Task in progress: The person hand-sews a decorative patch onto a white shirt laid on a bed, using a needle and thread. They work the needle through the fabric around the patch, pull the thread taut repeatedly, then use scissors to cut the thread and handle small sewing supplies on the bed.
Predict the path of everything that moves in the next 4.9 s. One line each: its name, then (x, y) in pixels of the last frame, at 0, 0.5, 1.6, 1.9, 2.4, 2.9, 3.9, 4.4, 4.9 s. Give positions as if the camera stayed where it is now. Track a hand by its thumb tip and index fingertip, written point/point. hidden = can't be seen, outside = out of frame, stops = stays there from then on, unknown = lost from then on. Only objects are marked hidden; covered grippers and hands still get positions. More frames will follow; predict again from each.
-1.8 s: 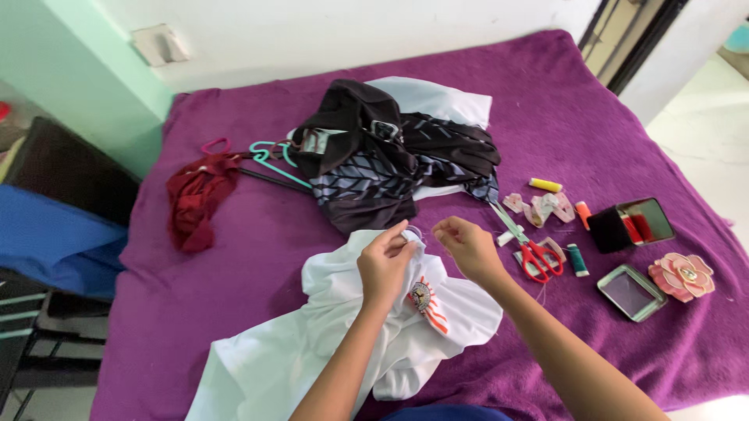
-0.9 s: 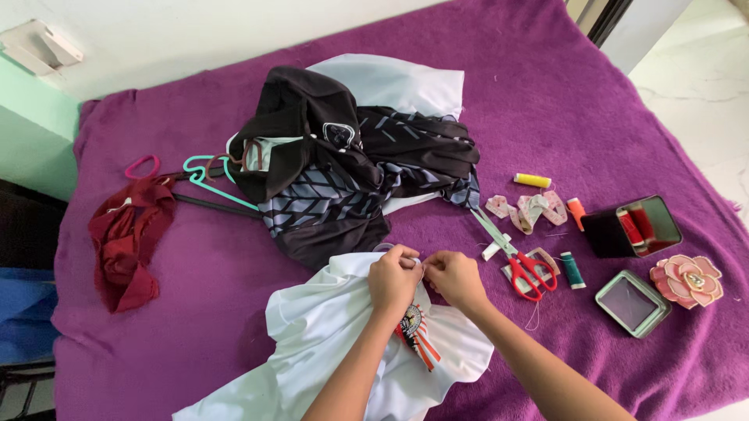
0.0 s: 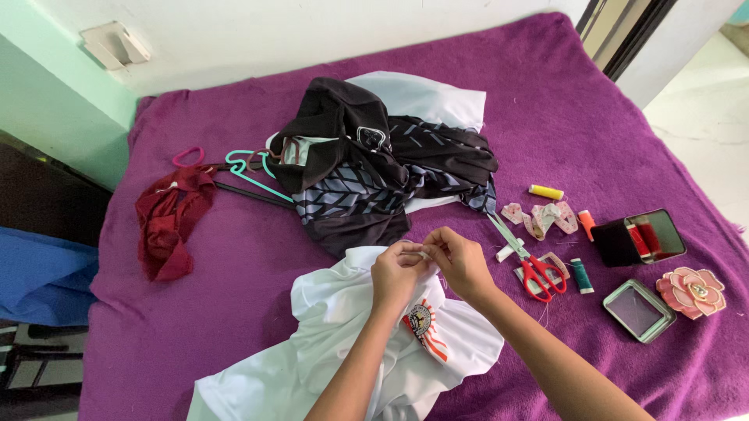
white shirt with red sunburst patch: (360, 344) (358, 361) (355, 379) (357, 382) (354, 385) (356, 384) (358, 383) (357, 386) (348, 377)
sewing needle with thread: (424, 251) (414, 260) (414, 264) (417, 277) (407, 253) (445, 215) (476, 207) (482, 209) (470, 222)
left hand: (433, 261)/(424, 251) (423, 269)/(416, 253) (399, 279)/(393, 258) (396, 281)/(390, 262) (399, 290)/(393, 273) (394, 292)/(386, 276) (396, 303)/(396, 292) (393, 303)/(393, 292) (411, 309)/(406, 310)
right hand: (428, 249)/(429, 244) (421, 269)/(417, 259) (425, 273)/(421, 269) (424, 283)/(422, 277) (416, 256)/(408, 245) (445, 222)/(441, 221) (485, 205)/(477, 210) (489, 209)/(485, 212) (478, 224)/(474, 227)

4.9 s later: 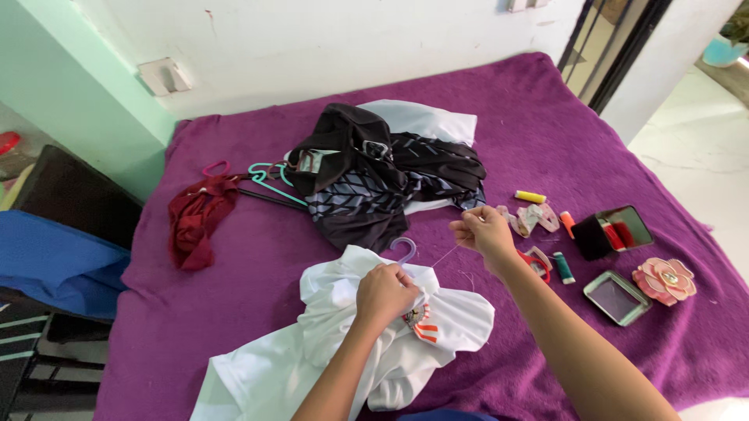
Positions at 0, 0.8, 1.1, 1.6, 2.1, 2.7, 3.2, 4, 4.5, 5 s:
red-handled scissors: (527, 257) (506, 246) (494, 232) (438, 234) (464, 276) (451, 293) (442, 294) (440, 294) (460, 279) (464, 286)
sewing needle with thread: (461, 213) (412, 257) (401, 260) (399, 263) (393, 263) (393, 266) (393, 263) (394, 259) (406, 247) (461, 267)
left hand: (409, 284)/(404, 285) (412, 274)/(410, 274) (407, 271)/(398, 261) (396, 271)/(399, 264) (375, 274)/(393, 261) (375, 276)/(395, 264) (375, 279)/(395, 260) (378, 276)/(399, 256) (402, 253)/(408, 242) (459, 270)/(458, 265)
right hand: (468, 213)/(464, 217) (506, 264)/(515, 247) (487, 242)/(492, 228) (441, 252)/(429, 230) (487, 281)/(463, 260) (480, 291)/(459, 274) (470, 288)/(448, 271) (471, 282)/(446, 269) (477, 278)/(470, 266) (468, 236)/(437, 263)

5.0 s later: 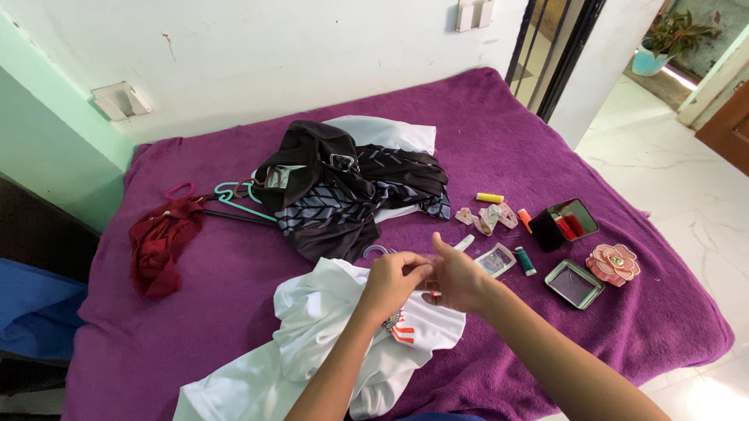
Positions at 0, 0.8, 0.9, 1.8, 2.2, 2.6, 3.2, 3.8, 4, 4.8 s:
red-handled scissors: (427, 273) (432, 280) (432, 280) (432, 280) (432, 280) (432, 280) (432, 280) (432, 280) (422, 274) (380, 271)
sewing needle with thread: (431, 264) (475, 240) (477, 241) (389, 254) (394, 244) (390, 239) (408, 233) (434, 240) (443, 259) (433, 226)
left hand: (429, 266)/(428, 262) (434, 280)/(436, 271) (426, 273)/(429, 265) (367, 248)/(364, 254) (362, 265)/(349, 260) (369, 286)/(367, 272) (362, 283)/(366, 277) (387, 286)/(393, 279) (396, 275)/(397, 277) (363, 255)/(369, 254)
right hand: (436, 235)/(408, 262) (485, 236)/(473, 242) (488, 240)/(478, 245) (402, 276)/(395, 265) (389, 276)/(407, 262) (384, 275)/(404, 261) (397, 269)/(413, 254) (438, 269)/(447, 263) (448, 288)/(451, 274) (417, 268)/(437, 251)

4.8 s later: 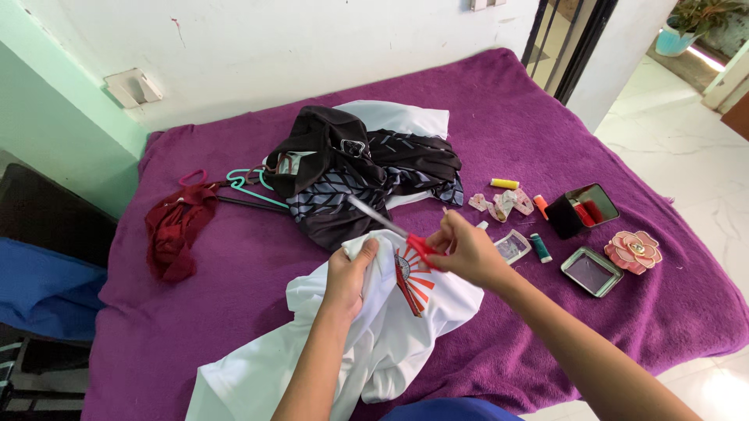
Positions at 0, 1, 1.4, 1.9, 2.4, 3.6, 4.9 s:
red-handled scissors: (407, 237) (394, 265) (382, 268) (385, 270) (381, 279) (366, 281) (400, 212)
sewing needle with thread: (445, 212) (447, 228) (441, 225) (439, 224) (433, 225) (427, 228) (444, 203)
left hand: (374, 241)/(380, 241) (358, 237)/(365, 237) (361, 240)/(368, 239) (362, 243)/(368, 239) (359, 243)/(367, 239) (357, 243)/(366, 239) (387, 269)/(398, 289)
right hand: (428, 255)/(449, 237) (426, 276)/(442, 249) (426, 272)/(440, 243) (431, 267)/(443, 241) (430, 265)/(438, 244) (427, 262)/(436, 246) (410, 218)/(423, 208)

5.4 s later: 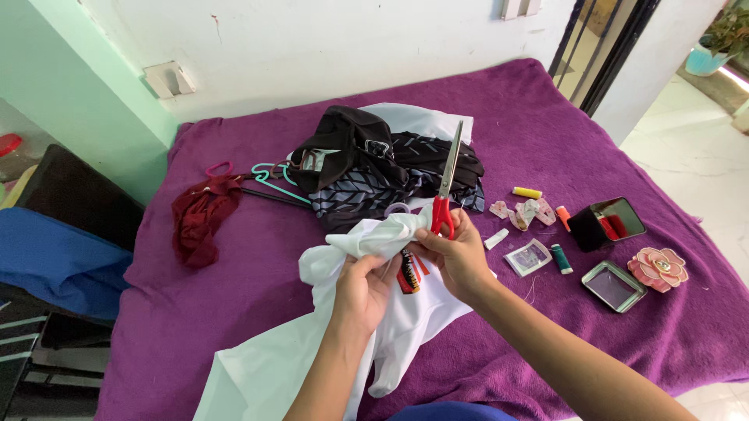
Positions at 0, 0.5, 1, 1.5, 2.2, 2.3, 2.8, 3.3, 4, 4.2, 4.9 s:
red-handled scissors: (442, 196) (419, 217) (430, 212) (422, 214) (423, 217) (427, 203) (421, 233) (422, 234) (439, 221) (451, 217) (450, 240)
sewing needle with thread: (458, 210) (449, 217) (457, 220) (451, 209) (457, 203) (466, 191) (450, 210) (448, 213) (472, 200) (473, 210) (488, 223)
left hand: (378, 258)/(374, 236) (403, 258)/(394, 243) (392, 254)/(392, 248) (385, 240)/(387, 237) (378, 239)/(384, 240) (375, 234)/(380, 236) (366, 228)/(371, 228) (365, 235)/(369, 231) (368, 237)/(373, 233) (378, 240)/(384, 236) (397, 240)/(400, 239)
right hand: (421, 230)/(440, 219) (409, 237)/(429, 234) (414, 231)/(434, 228) (407, 234)/(431, 225) (445, 217)/(446, 228) (449, 219)/(461, 219) (440, 267)/(453, 232) (448, 255)/(456, 230) (456, 237)/(471, 225) (458, 239)/(471, 232) (488, 229)/(482, 244)

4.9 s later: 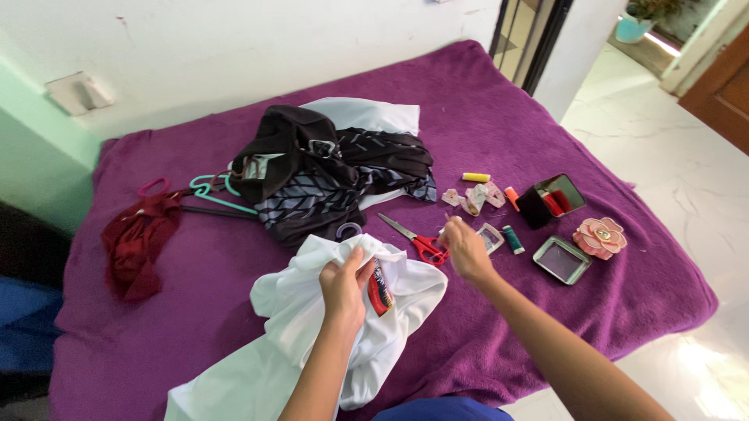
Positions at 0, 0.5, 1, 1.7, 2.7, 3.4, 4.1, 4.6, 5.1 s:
white shirt with red sunburst patch: (318, 337) (325, 310) (325, 303) (317, 323) (312, 336) stops
red-handled scissors: (417, 240) (417, 240) (417, 240) (417, 239) (373, 245) (378, 244) (376, 249) (379, 247) (378, 218)
sewing needle with thread: (448, 219) (492, 209) hidden hidden hidden hidden hidden hidden hidden
left hand: (357, 250)/(361, 248) (366, 236)/(370, 238) (367, 235)/(371, 239) (343, 256)/(335, 249) (330, 256)/(329, 250) (333, 258)/(332, 250) (331, 259)/(332, 251) (335, 258)/(334, 251) (337, 262)/(336, 252)
right hand: (449, 225)/(445, 240) (492, 211)/(496, 203) (466, 213)/(475, 198) (428, 244)/(432, 239) (393, 273)/(388, 231) (398, 263)/(393, 229) (393, 275)/(392, 239) (399, 272)/(393, 235) (392, 248)/(374, 223)

